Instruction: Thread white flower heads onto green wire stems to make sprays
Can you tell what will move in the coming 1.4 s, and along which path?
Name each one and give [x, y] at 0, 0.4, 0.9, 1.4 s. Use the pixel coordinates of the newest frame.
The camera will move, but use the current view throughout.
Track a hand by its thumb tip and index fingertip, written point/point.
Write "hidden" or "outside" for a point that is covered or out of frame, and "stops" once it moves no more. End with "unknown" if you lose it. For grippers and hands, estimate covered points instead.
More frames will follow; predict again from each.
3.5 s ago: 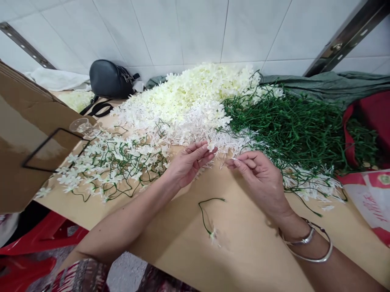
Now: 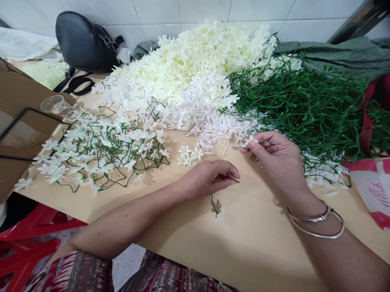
small white flower head: [250, 143] [248, 143] [246, 143] [240, 145]
right hand: [244, 140]/[249, 143] [243, 142]/[246, 144] [242, 142]/[246, 146] [240, 146]/[241, 148]

